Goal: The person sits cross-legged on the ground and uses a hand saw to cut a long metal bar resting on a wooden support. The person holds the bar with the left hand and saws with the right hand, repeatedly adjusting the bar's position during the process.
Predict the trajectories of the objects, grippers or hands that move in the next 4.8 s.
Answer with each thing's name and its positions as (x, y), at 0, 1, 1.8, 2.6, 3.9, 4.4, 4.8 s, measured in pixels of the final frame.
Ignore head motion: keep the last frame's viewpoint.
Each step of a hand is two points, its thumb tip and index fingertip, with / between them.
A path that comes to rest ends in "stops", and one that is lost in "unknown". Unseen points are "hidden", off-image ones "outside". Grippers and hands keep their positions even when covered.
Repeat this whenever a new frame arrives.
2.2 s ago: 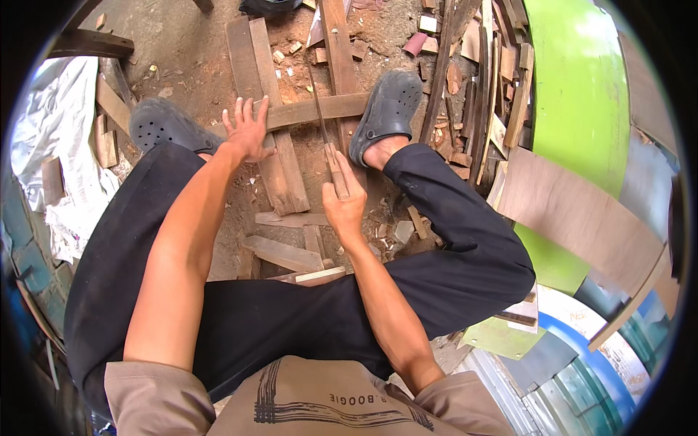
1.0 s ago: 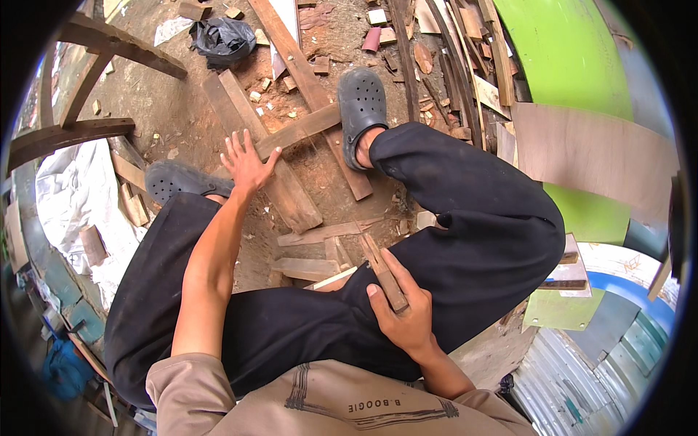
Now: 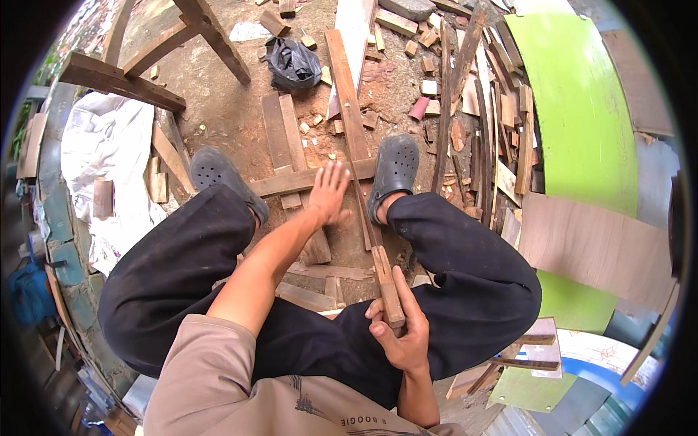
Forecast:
hand saw with wooden handle: (377, 246) (353, 220) (356, 208) (346, 211) (340, 194) (343, 200) (354, 224)
right hand: (365, 324)/(397, 268) (368, 279)/(378, 244) (387, 260)/(386, 242) (361, 263)/(373, 236) (364, 220)/(361, 202) (363, 235)/(363, 212) (373, 260)/(374, 236)

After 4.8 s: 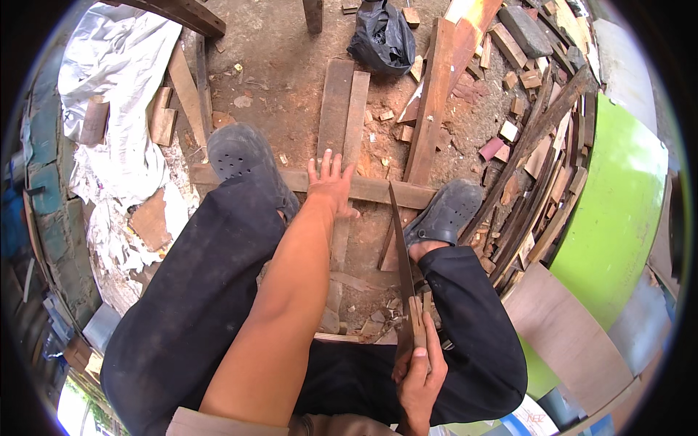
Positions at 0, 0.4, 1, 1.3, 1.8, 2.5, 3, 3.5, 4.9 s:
hand saw with wooden handle: (408, 290) (405, 268) (394, 265) (404, 285) (411, 303) (404, 271) (399, 247) (404, 281) (398, 290)
right hand: (418, 341)/(422, 309) (415, 321)/(418, 289) (404, 322)/(411, 286) (404, 339)/(416, 306) (399, 359)/(425, 331) (401, 321)/(420, 295) (398, 298)/(415, 272) (397, 325)/(417, 295) (392, 325)/(411, 297)

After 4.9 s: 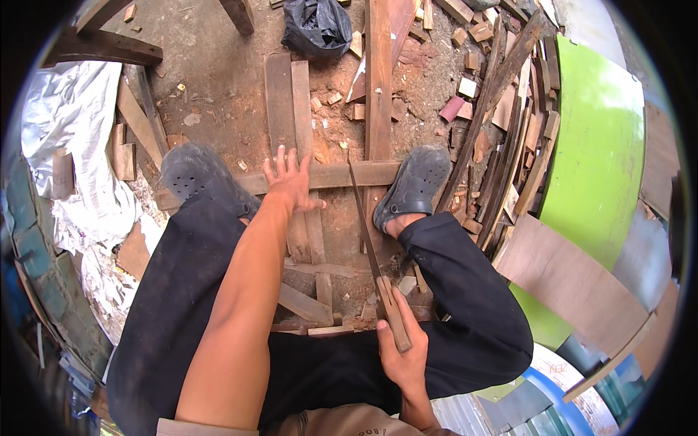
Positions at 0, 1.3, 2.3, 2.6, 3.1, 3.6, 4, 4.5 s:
hand saw with wooden handle: (377, 272) (365, 219) (375, 255) (384, 275) (374, 243) (363, 209) (365, 228) (375, 322)
right hand: (378, 309)/(392, 278) (368, 268)/(383, 238) (382, 303)/(396, 272) (384, 317)/(397, 285) (379, 292)/(394, 259) (367, 259)/(381, 231) (367, 284)/(382, 253) (377, 363)/(394, 335)

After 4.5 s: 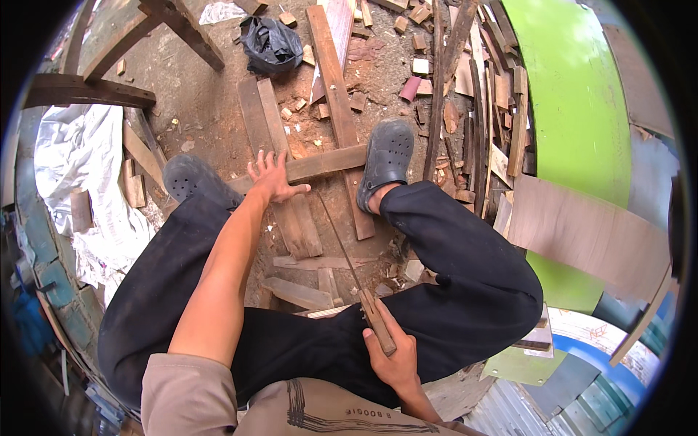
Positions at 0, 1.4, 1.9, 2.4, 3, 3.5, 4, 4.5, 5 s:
hand saw with wooden handle: (359, 286) (366, 263) (358, 261) (354, 255) (358, 255) (357, 260) (367, 265) (382, 259) (361, 245)
long wooden bar with metal strip: (275, 174) (275, 174) (275, 174) (275, 174) (275, 174) (275, 174) (270, 170) (270, 175) (259, 176)
left hand: (311, 191)/(283, 152) (327, 211)/(333, 175) (322, 181)/(324, 155) (322, 237)/(333, 215) (314, 202)/(321, 168) (303, 184)/(303, 160) (282, 175)/(274, 153) (281, 177)/(272, 160) (287, 177)/(264, 158)
right hand: (368, 330)/(382, 298) (351, 322)/(371, 280) (347, 322)/(366, 280) (347, 317)/(366, 275) (350, 314)/(371, 274) (353, 317)/(370, 277) (356, 321)/(371, 279) (367, 314)/(387, 274) (360, 297)/(373, 263)

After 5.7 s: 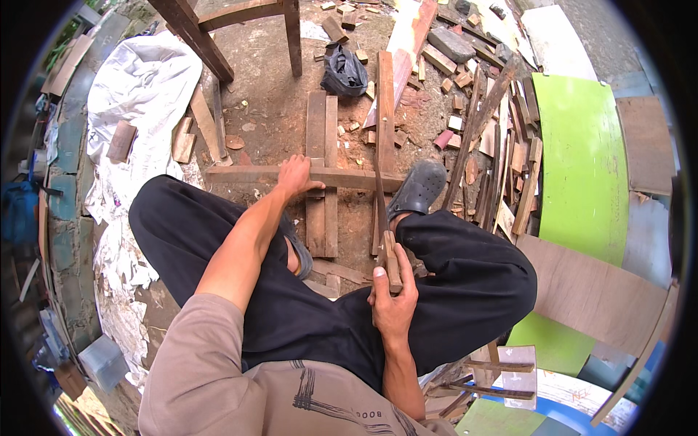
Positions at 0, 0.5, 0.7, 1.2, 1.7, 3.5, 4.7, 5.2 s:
hand saw with wooden handle: (386, 227) (388, 227) (389, 228) (397, 231) (382, 232) (383, 245) (384, 235) (380, 227)
long wooden bar with metal strip: (303, 175) (301, 170) (301, 174) (308, 174) (318, 173) (322, 174) (325, 158) (323, 159)
left hand: (323, 188)/(307, 164) (311, 183)/(306, 162) (309, 185)/(305, 164) (339, 181)/(330, 159) (347, 182)/(337, 174) (347, 196)/(338, 182) (354, 164)/(354, 147) (350, 170)/(348, 153)
right hand: (377, 269)/(387, 252) (379, 271)/(393, 250) (378, 271)/(394, 249) (385, 272)/(404, 253) (375, 272)/(392, 255) (381, 279)/(396, 268) (386, 270)/(397, 257) (381, 266)/(393, 249)

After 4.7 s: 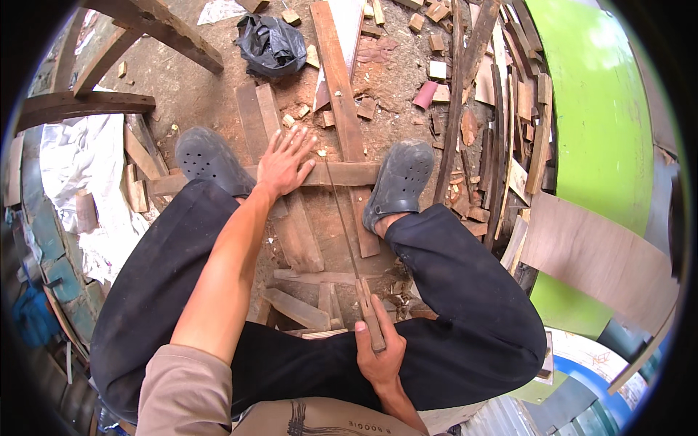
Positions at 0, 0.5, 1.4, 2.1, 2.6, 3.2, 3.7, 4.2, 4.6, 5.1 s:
hand saw with wooden handle: (357, 272) (345, 276) (355, 286) (365, 272) (345, 274) (358, 281) (352, 274) (347, 276) (341, 279) (336, 291)
long wooden bar with metal strip: (267, 177) (267, 173) (278, 184) (272, 193) (274, 190) (273, 187) (268, 193) stops
left hand: (314, 158)/(310, 134) (311, 165)/(306, 142) (306, 184)/(303, 166) (313, 190)/(310, 170) (310, 191)/(310, 170) (310, 193)/(311, 175) (309, 200)/(305, 185) (306, 195)/(313, 180) (315, 202)/(312, 181) (314, 188)/(311, 176)
right hand: (362, 322)/(376, 296) (351, 329)/(367, 297) (356, 344)/(373, 309) (368, 325)/(383, 295) (350, 327)/(366, 295) (364, 336)/(386, 301) (354, 325)/(371, 298) (349, 327)/(366, 299) (340, 329)/(357, 302) (331, 342)/(348, 314)

